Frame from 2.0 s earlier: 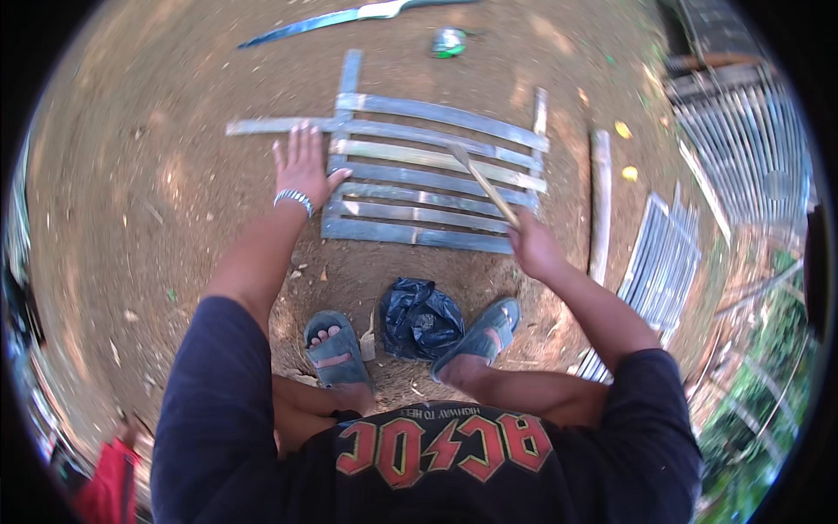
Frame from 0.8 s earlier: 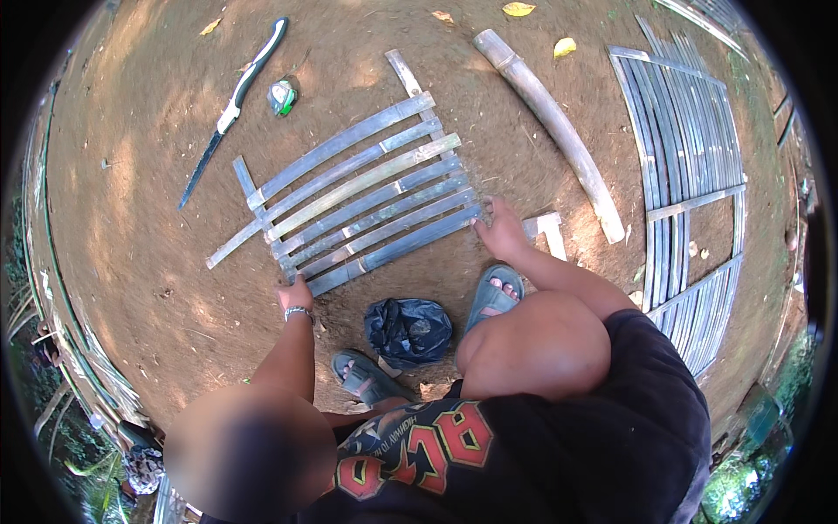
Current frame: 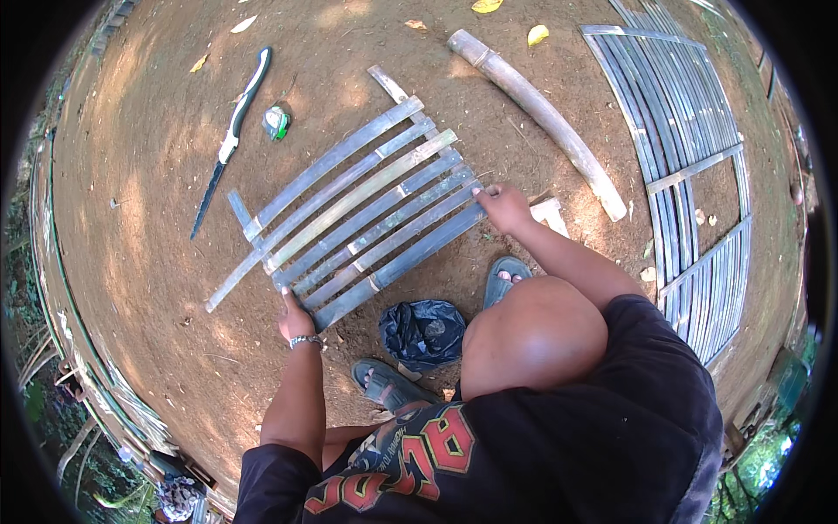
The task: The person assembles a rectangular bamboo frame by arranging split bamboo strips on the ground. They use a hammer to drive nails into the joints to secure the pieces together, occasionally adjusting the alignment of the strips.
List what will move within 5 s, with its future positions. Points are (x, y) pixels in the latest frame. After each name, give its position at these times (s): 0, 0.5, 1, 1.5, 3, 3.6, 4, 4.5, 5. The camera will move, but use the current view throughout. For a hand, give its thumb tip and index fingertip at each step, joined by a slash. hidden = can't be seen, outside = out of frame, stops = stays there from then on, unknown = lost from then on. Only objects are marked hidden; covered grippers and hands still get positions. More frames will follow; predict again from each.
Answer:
small slatted bamboo frame: (367, 214) (433, 159) (458, 147) (461, 140) stops
hand saw with black and white handle: (229, 147) (229, 147) (229, 147) (229, 147) (241, 131) (239, 118) (222, 113) (290, 162) (539, 483)
left hand: (283, 286)/(294, 301) (350, 241)/(367, 250) (397, 226)/(402, 232) (389, 241)/(387, 243) (252, 150)/(238, 142) (244, 123)/(229, 123) (228, 116)/(221, 102) (341, 188)/(373, 164) outside
right hand: (474, 193)/(486, 203) (548, 132)/(563, 144) (560, 113)/(573, 120) (575, 127)/(595, 116) (595, 236)/(598, 227) (567, 407)/(575, 404) (578, 350)/(585, 344) (550, 239)/(573, 203) outside/(606, 513)

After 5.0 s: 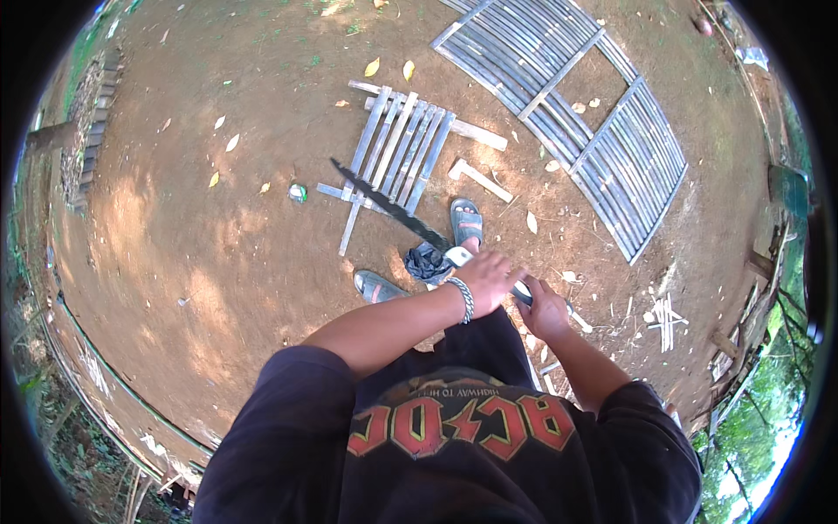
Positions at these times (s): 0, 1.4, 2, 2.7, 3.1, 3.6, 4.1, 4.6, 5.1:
hand saw with black and white handle: (456, 255) (461, 111) (465, 121) (472, 120) (478, 121) (486, 122) (451, 108) (471, 108) (456, 105)
left hand: (501, 293)/(520, 272) (409, 111)/(383, 113) (408, 104)/(381, 104) (408, 103)/(381, 103) unknown
right hand: (520, 302)/(528, 282) (500, 139)/(499, 135) (504, 144)/(500, 137) (509, 139)/(504, 135) (516, 142)/(512, 137) (523, 145)/(519, 142) (494, 133)/(491, 130) (509, 134)/(504, 133) (498, 128)/(493, 127)

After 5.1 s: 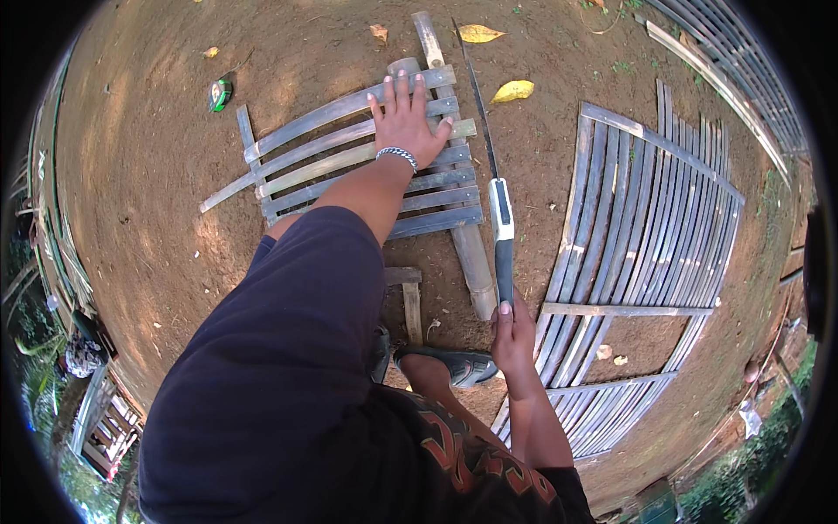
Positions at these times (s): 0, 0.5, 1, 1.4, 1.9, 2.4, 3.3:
hand saw with black and white handle: (501, 208) (499, 206) (469, 185) (477, 199) (484, 190) (479, 171) (469, 168)
right hand: (505, 305)/(504, 286) (486, 302)/(489, 285) (472, 281)/(480, 264) (483, 292)/(494, 274) (498, 283)/(505, 266) (499, 272)/(506, 258) (485, 259)/(498, 245)

